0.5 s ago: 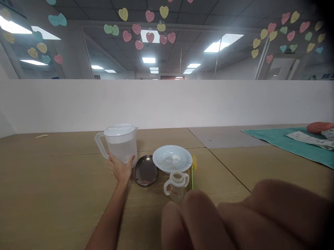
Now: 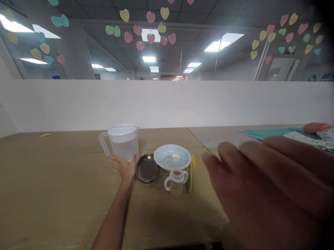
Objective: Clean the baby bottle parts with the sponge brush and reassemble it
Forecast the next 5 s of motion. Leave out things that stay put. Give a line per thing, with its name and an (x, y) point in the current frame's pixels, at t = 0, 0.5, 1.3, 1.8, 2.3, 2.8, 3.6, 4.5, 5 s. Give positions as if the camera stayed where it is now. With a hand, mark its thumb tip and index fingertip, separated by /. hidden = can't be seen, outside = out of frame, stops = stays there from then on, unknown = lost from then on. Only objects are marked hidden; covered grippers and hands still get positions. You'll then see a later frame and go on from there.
yellow sponge brush with green handle: (192, 172) (189, 172) (198, 139) (177, 145) (170, 157) (176, 158) (182, 151) (175, 161) (176, 158)
bottle straw with disc and white weight: hidden hidden hidden hidden (151, 162) (140, 159) (137, 159) (139, 172) (139, 172)
left hand: (134, 154)/(111, 152) (165, 160)/(164, 162) (159, 159)/(161, 159) (154, 159)/(154, 158) (154, 162)/(144, 155) (145, 157)/(140, 152) (142, 158)/(136, 153) (160, 167)/(162, 164) (163, 169)/(164, 160)
right hand: (247, 158)/(233, 158) (187, 180)/(185, 183) (194, 152)/(194, 149) (187, 154)/(183, 155) (181, 159)/(181, 160) (186, 157)/(186, 158) (192, 154)/(191, 154) (189, 158)/(186, 162) (189, 157)/(186, 159)

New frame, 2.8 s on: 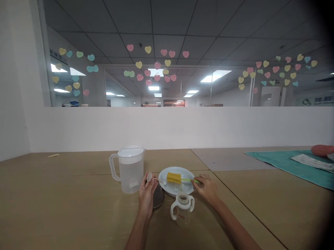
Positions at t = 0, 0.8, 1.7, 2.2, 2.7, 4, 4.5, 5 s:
yellow sponge brush with green handle: (183, 180) (188, 172) (183, 184) (183, 181) (185, 176) (185, 174) (188, 175) (190, 174)
bottle straw with disc and white weight: (149, 180) (146, 180) (148, 193) stops
clear dome bottle cap: hidden hidden hidden hidden (166, 181) (152, 184) hidden hidden
left hand: (153, 178)/(148, 173) (150, 179)/(144, 174) (167, 189)/(169, 187) (170, 191)/(171, 182) (164, 187)/(166, 180) (156, 183)/(150, 176) unknown
right hand: (193, 179)/(193, 181) (199, 176)/(198, 177) (197, 181)/(194, 185) (196, 180)/(193, 182) (197, 177)/(194, 180) (199, 176)/(194, 175) (202, 177)/(199, 177) (203, 177)/(199, 176)

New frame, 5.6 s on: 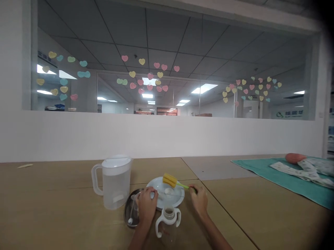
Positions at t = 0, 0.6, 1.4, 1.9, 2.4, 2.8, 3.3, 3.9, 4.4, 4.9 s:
yellow sponge brush with green handle: (178, 184) (173, 190) (181, 186) (177, 194) (175, 197) (181, 190) (182, 188) (172, 199) (171, 197) (173, 194)
clear silicone nipple: (152, 195) (149, 194) (135, 201) hidden hidden hidden hidden hidden hidden hidden
white bottle collar ring: (168, 191) (168, 191) (168, 191) (168, 191) (168, 191) (168, 191) (168, 191) (159, 201) (156, 196) (157, 193)
left hand: (155, 191)/(156, 193) (149, 193)/(151, 192) (134, 198)/(137, 197) (136, 200)/(137, 200) (136, 202)/(137, 203) (136, 202)/(137, 203) (140, 199)/(144, 198) (156, 200)/(159, 200) (155, 199)/(154, 190) (157, 199)/(156, 186)
right hand: (192, 188)/(188, 187) (187, 190)/(184, 190) (189, 184)/(188, 190) (185, 188)/(187, 193) (183, 189)/(187, 188) (189, 185)/(193, 183) (190, 187)/(188, 186) (182, 190)/(183, 191) (182, 195)/(180, 193) (183, 193)/(182, 191)

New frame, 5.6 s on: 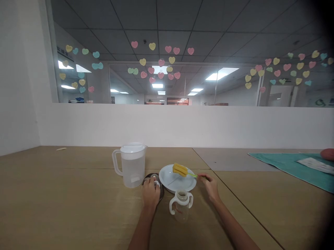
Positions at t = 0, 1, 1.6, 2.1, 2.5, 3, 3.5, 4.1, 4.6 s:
yellow sponge brush with green handle: (188, 173) (189, 172) (189, 172) (193, 169) (198, 174) (189, 178) (183, 181) (204, 168) (197, 182)
clear baby bottle with white handles: (181, 206) (181, 206) (195, 208) (191, 199) (166, 178) (165, 179) (171, 182) (163, 177) (185, 200)
left hand: (155, 184)/(157, 180) (156, 181)/(157, 178) (205, 227)/(197, 193) (195, 208)/(187, 184) (166, 182)/(168, 175) (165, 183)/(175, 175) (171, 183)/(180, 178) (162, 179)/(168, 171) (188, 207)/(182, 187)
right hand: (200, 177)/(198, 176) (200, 176)/(199, 175) (202, 176)/(199, 175) (203, 175)/(201, 174) (202, 175)/(201, 175) (199, 176)/(197, 177) (193, 179)/(190, 178) (214, 177)/(211, 175) (202, 185)/(198, 182)

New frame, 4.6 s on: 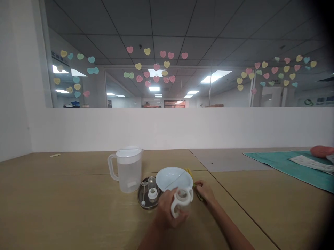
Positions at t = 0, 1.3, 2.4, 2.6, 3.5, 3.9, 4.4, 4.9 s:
yellow sponge brush with green handle: (194, 184) (200, 200) stops
bottle straw with disc and white weight: (144, 193) (144, 185) (167, 186) stops
thin wire straw brush: (177, 178) (176, 178) hidden hidden hidden hidden (171, 173) hidden
left hand: (184, 210)/(178, 190) (149, 186)/(146, 192) (170, 185)/(172, 184) (170, 187)/(173, 184) (169, 184)/(171, 186) (169, 185)/(171, 186) (167, 184)/(171, 182) (170, 184)/(173, 182)
right hand: (199, 187)/(195, 184) (185, 175)/(180, 171) (186, 169)/(187, 167) (183, 177)/(183, 176) (183, 173)/(182, 173) (180, 174)/(180, 174) (172, 182)/(172, 184) (178, 179)/(171, 184)

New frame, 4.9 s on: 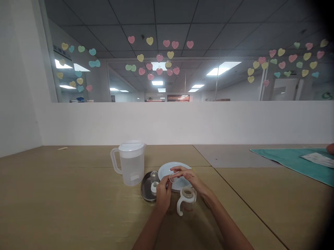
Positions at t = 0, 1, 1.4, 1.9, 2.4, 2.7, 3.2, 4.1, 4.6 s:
thin wire straw brush: hidden hidden (178, 172) (178, 170) (189, 164) (195, 160) (205, 154) hidden hidden
right hand: (180, 175)/(173, 179) (174, 179)/(172, 176) (178, 173)/(176, 174) (176, 173)/(175, 175) (175, 174)/(175, 174) (175, 174)/(174, 177) (199, 159)/(198, 159) (179, 177)/(178, 177) (176, 181)/(175, 178)

